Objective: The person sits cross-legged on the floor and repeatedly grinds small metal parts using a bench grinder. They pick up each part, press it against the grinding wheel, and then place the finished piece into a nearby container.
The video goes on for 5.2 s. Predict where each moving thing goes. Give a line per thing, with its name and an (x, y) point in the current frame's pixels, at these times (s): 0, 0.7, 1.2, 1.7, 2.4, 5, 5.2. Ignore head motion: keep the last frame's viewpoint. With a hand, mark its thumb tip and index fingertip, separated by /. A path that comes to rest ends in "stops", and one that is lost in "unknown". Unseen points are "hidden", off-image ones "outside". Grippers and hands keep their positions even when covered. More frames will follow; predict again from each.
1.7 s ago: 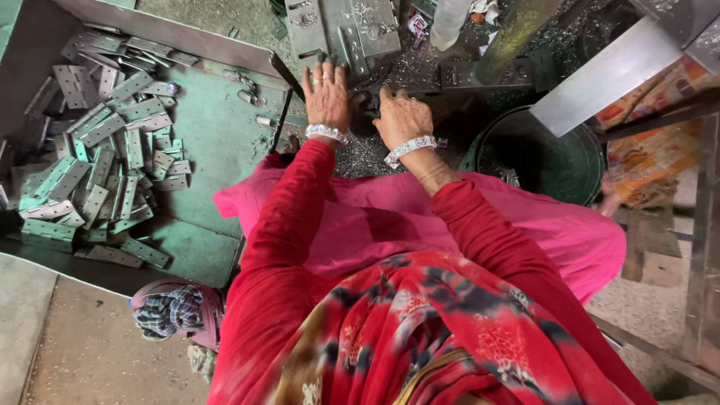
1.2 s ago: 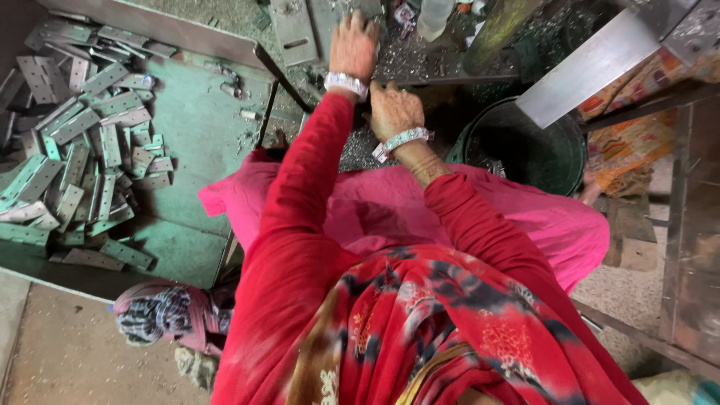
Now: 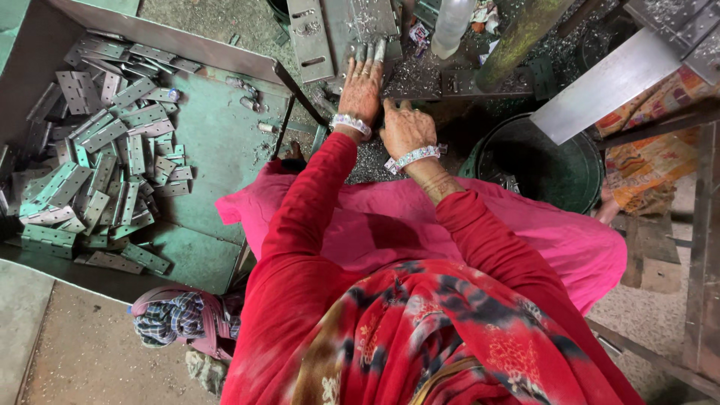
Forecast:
bent metal lever with cloth-wrapped grip: (377, 115) (376, 113) (377, 108) (376, 117) (384, 112) (361, 97) (363, 96)
steel hinge: (353, 47) (345, 27) (350, 26) (347, 33) hidden hidden hidden
steel hinge: hidden hidden hidden hidden hidden (217, 159) (233, 139)
left hand: (379, 66)/(377, 34) (358, 54)/(340, 42) (354, 53)/(338, 50) (343, 56)/(339, 32) (346, 52)/(339, 33) (226, 152)/(209, 154) (239, 152)/(212, 150)
right hand: (383, 132)/(391, 106) (394, 150)/(399, 116) (399, 151)/(403, 122) (391, 159)/(398, 128) (395, 157)/(400, 123) (387, 84)/(395, 74) (387, 84)/(399, 70)

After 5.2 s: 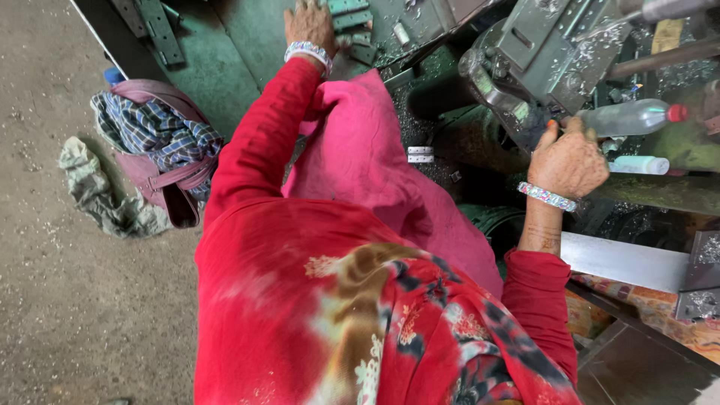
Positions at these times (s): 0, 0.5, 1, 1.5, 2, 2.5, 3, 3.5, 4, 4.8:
bent metal lever with cloth-wrapped grip: (522, 114) (518, 111) (524, 118) (534, 120) (535, 113) (491, 135) (487, 131) (494, 126) (494, 130) (517, 121)
steel hinge: (349, 19) (353, 22) (433, 25) (527, 77) (544, 45) (536, 51) (533, 48) (540, 38) (533, 54) (522, 78)
left hand: (342, 37)/(319, 7) (351, 45)/(341, 18) (433, 34)/(433, 13) (515, 96)/(529, 68) (528, 65)/(524, 51) (523, 62)/(530, 44) (514, 59)/(522, 42) (518, 51)/(515, 42) (529, 36)/(537, 16) (505, 68)/(520, 62)
right hand: (554, 125)/(575, 125) (541, 121)/(555, 128) (532, 123)/(544, 130) (532, 126)/(544, 128) (510, 144)/(532, 135) (483, 174)/(502, 150) (472, 171)/(492, 153) (475, 166)/(497, 150) (475, 165)/(499, 150) (519, 145)/(522, 138)

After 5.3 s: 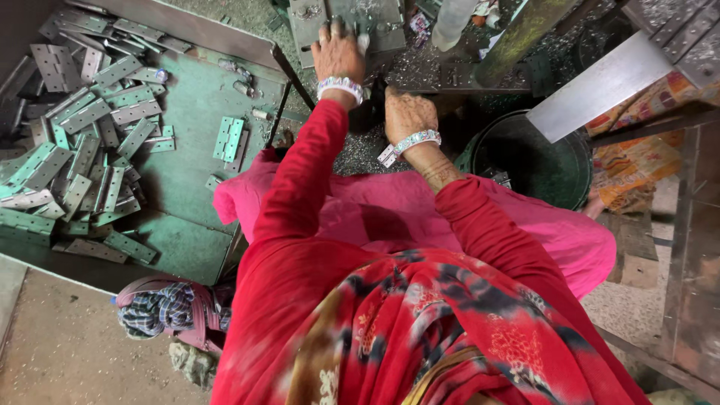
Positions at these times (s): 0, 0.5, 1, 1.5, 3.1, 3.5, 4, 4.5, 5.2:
bent metal lever with cloth-wrapped grip: (378, 90) (379, 103) (384, 97) (387, 107) (363, 93) (367, 92) (379, 87) (377, 97) (381, 127)
steel hinge: (349, 20) (352, 33) (355, 33) (357, 33) hidden hidden hidden hidden hidden
steel hinge: (228, 139) (228, 139) (228, 139) (228, 139) hidden (226, 131) (328, 29) (347, 29) (347, 31)
left hand: (367, 35)/(351, 26) (354, 41)/(340, 26) (347, 50)/(344, 37) (343, 46)/(342, 34) unknown
right hand: (396, 106)/(396, 100) (397, 122)/(396, 109) (401, 120)/(402, 108) (397, 137)/(405, 121) (383, 107)/(389, 80) (382, 107)/(392, 83) (382, 106)/(394, 90) (392, 127)/(398, 100) (391, 160)/(402, 134)

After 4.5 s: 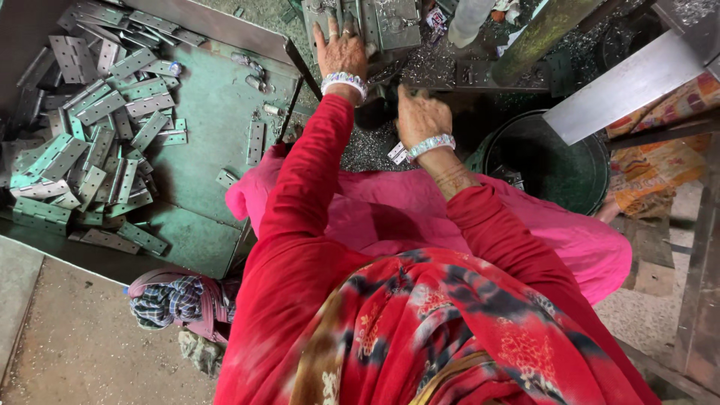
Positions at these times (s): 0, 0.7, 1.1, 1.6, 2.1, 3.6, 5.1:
bent metal lever with cloth-wrapped grip: (389, 92) (392, 123) (393, 114) (393, 116) (391, 129) (389, 101) (396, 112)
left hand: (365, 55)/(363, 53) (360, 50)/(357, 44) (357, 45)/(354, 36) (370, 47)/(353, 25) (360, 33)/(350, 13) (379, 41)/(365, 31) unknown
right hand: (403, 123)/(409, 95) (401, 156)/(413, 130) (409, 138)/(411, 118) (400, 149)/(414, 122) (397, 159)/(410, 132) (407, 111)/(406, 107) (405, 149)/(418, 130)

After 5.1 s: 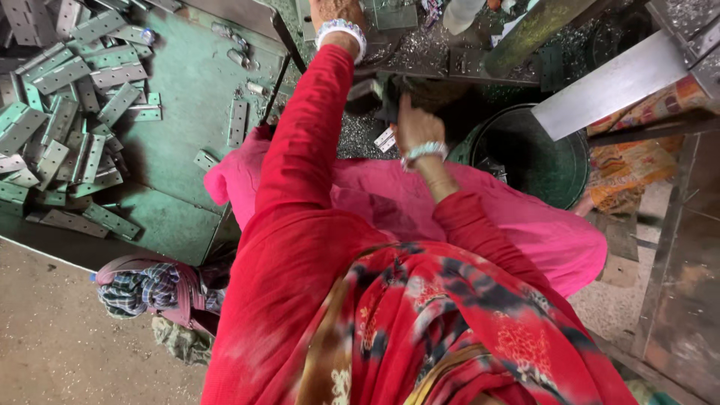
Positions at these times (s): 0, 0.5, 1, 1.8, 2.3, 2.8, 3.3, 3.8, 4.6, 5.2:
bent metal lever with cloth-wrapped grip: (388, 94) (392, 97) (399, 69) (380, 71) (387, 69) (389, 96) (389, 103) (384, 90) (388, 70) (387, 78)
steel hinge: (237, 121) (237, 121) (237, 121) (228, 75) (373, 21) outside hidden hidden (383, 22) outside
right hand: (395, 135)/(410, 114) (401, 131)/(413, 109) (415, 107)/(428, 87) (409, 89)/(409, 77) (403, 93)/(402, 76) (400, 139)/(413, 104) (400, 142)/(413, 111) (396, 130)/(408, 101) (406, 83)/(404, 76) (404, 96)/(402, 91)

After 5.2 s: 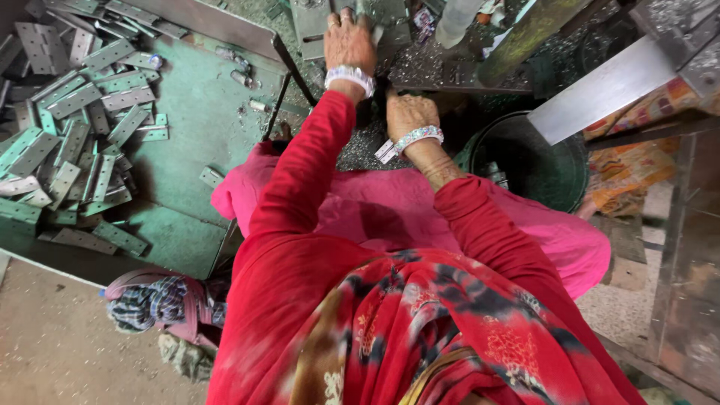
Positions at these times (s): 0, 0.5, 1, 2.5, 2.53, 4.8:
bent metal lever with cloth-wrapped grip: (381, 90) (383, 83) (391, 84) (386, 109) (384, 108) (372, 79)
steel hinge: (358, 13) (359, 23) (373, 59) (356, 15) (354, 16) hidden
left hand: (381, 32)/(363, 17) (367, 42)/(361, 31) (370, 33)/(366, 38) (356, 26)/(351, 11) (355, 26)/(351, 16) (200, 170)/(183, 171)
right hand: (398, 107)/(396, 102) (398, 103)/(397, 98) (379, 92)/(397, 54) (394, 146)/(410, 118) (396, 146)/(410, 119) (399, 75)/(410, 63)

